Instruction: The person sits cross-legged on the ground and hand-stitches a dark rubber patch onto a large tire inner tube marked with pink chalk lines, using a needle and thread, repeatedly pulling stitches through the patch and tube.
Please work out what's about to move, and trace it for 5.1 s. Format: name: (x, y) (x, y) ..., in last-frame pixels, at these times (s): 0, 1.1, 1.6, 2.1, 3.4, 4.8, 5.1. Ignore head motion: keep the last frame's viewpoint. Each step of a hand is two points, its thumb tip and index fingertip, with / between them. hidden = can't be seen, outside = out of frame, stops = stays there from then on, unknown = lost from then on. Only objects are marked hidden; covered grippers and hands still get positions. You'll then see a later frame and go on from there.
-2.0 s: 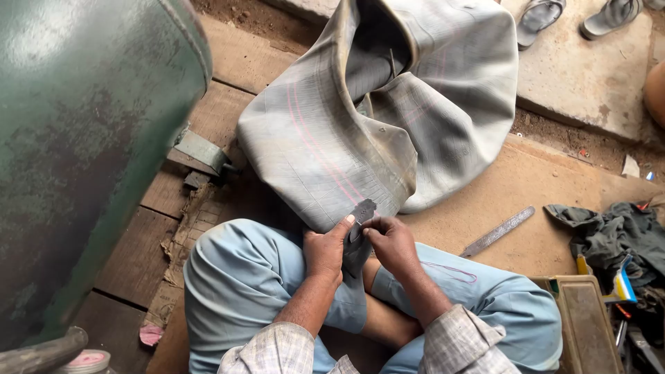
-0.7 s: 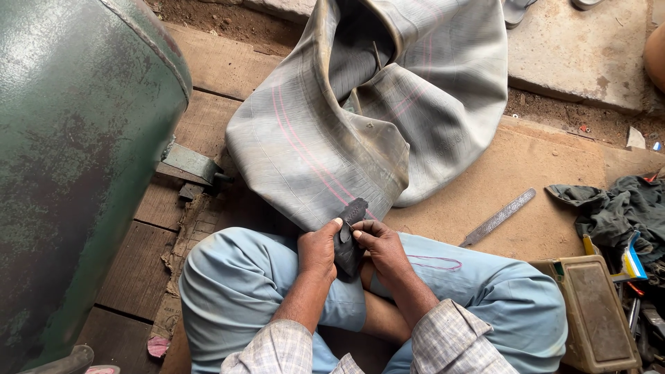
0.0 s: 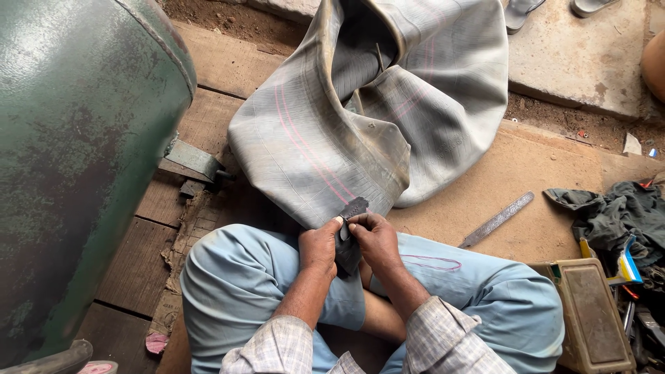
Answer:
needle with pink thread: (348, 221) (345, 220) (341, 198) (337, 174) (389, 219) (365, 244) (372, 245)
left hand: (340, 218)/(340, 218) (349, 231)/(351, 230) (349, 236)/(350, 233) (349, 232)/(349, 231) (348, 223)/(346, 221) (296, 206)/(302, 202) (307, 212)/(278, 195)
right hand: (351, 227)/(349, 223) (346, 220)/(348, 217) (337, 207)/(343, 205) (328, 164)/(331, 170) (405, 231)/(396, 220) (373, 249)/(367, 247) (382, 253)/(376, 253)

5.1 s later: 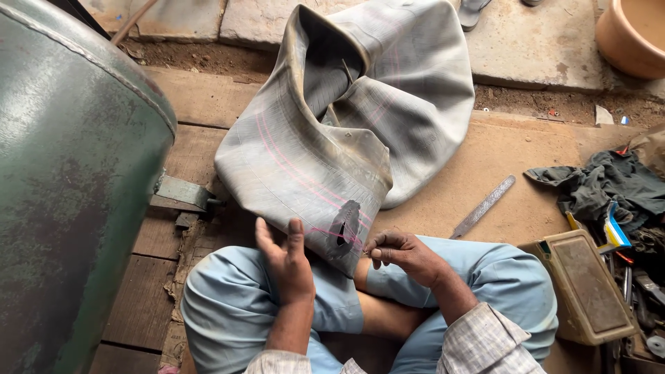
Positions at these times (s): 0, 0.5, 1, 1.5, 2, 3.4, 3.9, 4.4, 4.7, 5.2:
needle with pink thread: (364, 247) (356, 222) (351, 219) (372, 246) (396, 263) (363, 227) (351, 223) (349, 237) (364, 228) (346, 218)
left hand: (293, 225)/(267, 213) (302, 207)/(329, 206) (336, 226)/(323, 220) (326, 234)/(326, 236) (318, 250)/(322, 243) (293, 162)/(298, 177) stops
right hand: (374, 254)/(369, 254) (367, 219)/(362, 218) (362, 210)/(358, 209) (398, 245)/(393, 241) (443, 268)/(435, 268) (371, 233)/(371, 228) (357, 229)/(358, 226) (356, 238)/(355, 235) (373, 234)/(373, 232) (354, 221)/(352, 219)

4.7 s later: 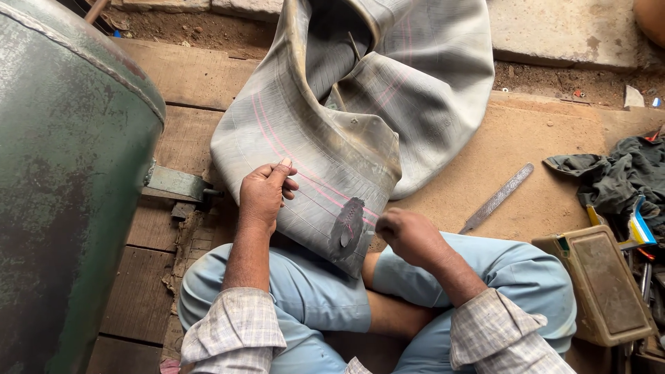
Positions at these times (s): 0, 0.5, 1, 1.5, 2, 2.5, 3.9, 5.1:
large grey tire inner tube: (351, 118) (351, 118) (351, 118) (351, 118) (349, 119) (350, 124) (369, 113) (369, 113)
needle with pink thread: (369, 230) (350, 220) (348, 235) (345, 233) (348, 229) (350, 237) (377, 198) (382, 198)
left hand: (289, 162)/(296, 174) (288, 162)/(295, 174) (285, 163)/(292, 175) (286, 163)/(297, 174) (305, 166)/(319, 178) (311, 172)/(321, 182) (267, 180)/(259, 169) (332, 214)/(325, 209)
right hand: (378, 235)/(379, 233) (358, 222)/(356, 220) (354, 238)/(353, 236) (351, 233)/(348, 230) (353, 229)/(352, 228) (355, 238)/(354, 236) (391, 199)/(389, 198) (401, 191)/(395, 190)

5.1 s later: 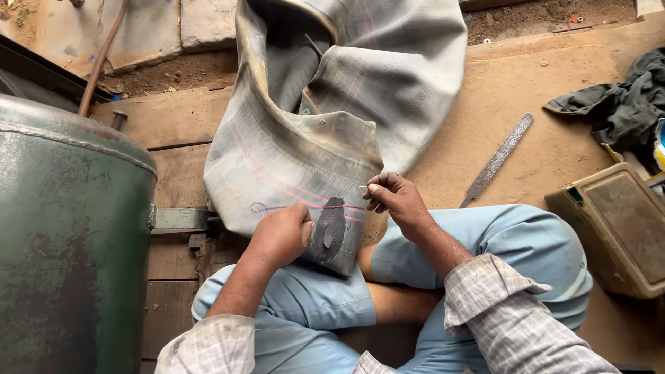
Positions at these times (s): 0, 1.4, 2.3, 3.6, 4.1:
large grey tire inner tube: (330, 117) (308, 127) (267, 171) stops
needle with pink thread: (355, 197) (325, 219) (336, 137) (269, 121) (367, 72)
left hand: (311, 226)/(303, 223) (300, 230)/(294, 238) (237, 221)/(224, 219) (280, 148)/(288, 142) (247, 190)/(249, 189)
right hand: (372, 186)/(369, 186) (325, 264)/(317, 252) (341, 98)/(340, 107) (266, 87)/(267, 85) outside

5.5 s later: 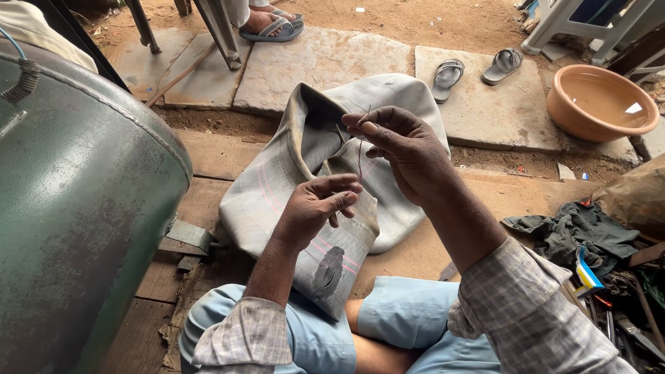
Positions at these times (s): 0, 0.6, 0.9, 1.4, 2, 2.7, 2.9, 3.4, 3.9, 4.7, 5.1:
large grey tire inner tube: (332, 171) (332, 171) (332, 171) (332, 171) (349, 172) (342, 172) (338, 173) (329, 175) (323, 177) stops
needle with pink thread: (363, 135) (372, 127) (374, 127) (391, 141) (348, 250) (346, 249) (337, 245) (323, 247) (324, 250) (328, 255) (328, 256)
left hand: (352, 196)/(355, 178) (335, 193)/(336, 193) (322, 195)/(324, 195) (268, 230)/(236, 213) (324, 258)/(318, 258) (315, 254)/(320, 255) (319, 253)/(324, 254) (335, 266)/(331, 258) (334, 268)/(330, 259) (331, 268)/(325, 261) (331, 268)/(325, 261)
right hand: (369, 126)/(361, 121) (388, 111)/(387, 108) (392, 108)/(388, 104) (397, 116)/(398, 115) (351, 254)/(352, 249) (344, 258)/(346, 253) (336, 248)/(336, 245) (323, 249)/(323, 246) (324, 254)/(325, 248) stops

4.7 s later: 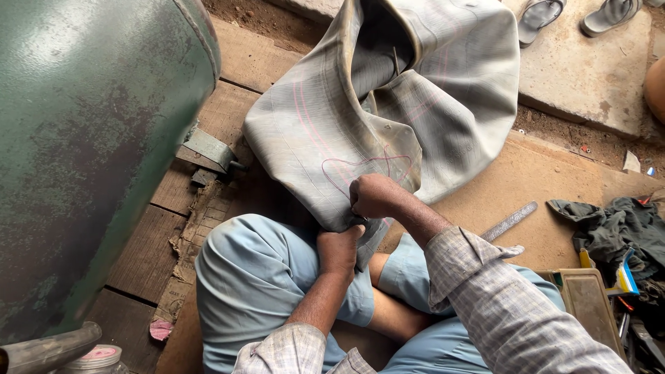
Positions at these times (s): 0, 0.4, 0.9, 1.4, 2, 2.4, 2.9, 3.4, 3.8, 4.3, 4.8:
large grey tire inner tube: (378, 125) (377, 125) (379, 126) (393, 126) (398, 124) (394, 123) (398, 122) (409, 119) stops
needle with pink thread: (359, 211) (358, 212) (366, 215) (370, 211) (386, 200) (393, 228) (473, 264) (469, 267) (474, 268) (486, 270) (492, 289)
left hand: (364, 227)/(357, 218) (364, 228)/(356, 217) (362, 227)/(359, 221) (363, 229)/(363, 228) (371, 213)/(361, 205) (360, 203)/(348, 206) (354, 218)/(308, 215) (359, 199)/(376, 192) (367, 209)/(364, 205) (338, 179)/(328, 174) (364, 203)/(370, 191)
right hand: (358, 211)/(359, 207) (358, 212)/(357, 205) (371, 204)/(373, 193) (369, 232)/(378, 228) (400, 204)/(397, 202) (399, 231)/(395, 232) (501, 280)/(515, 289) (496, 283)/(511, 294) (495, 282)/(509, 292) (517, 291)/(535, 298) (535, 316)/(553, 330)

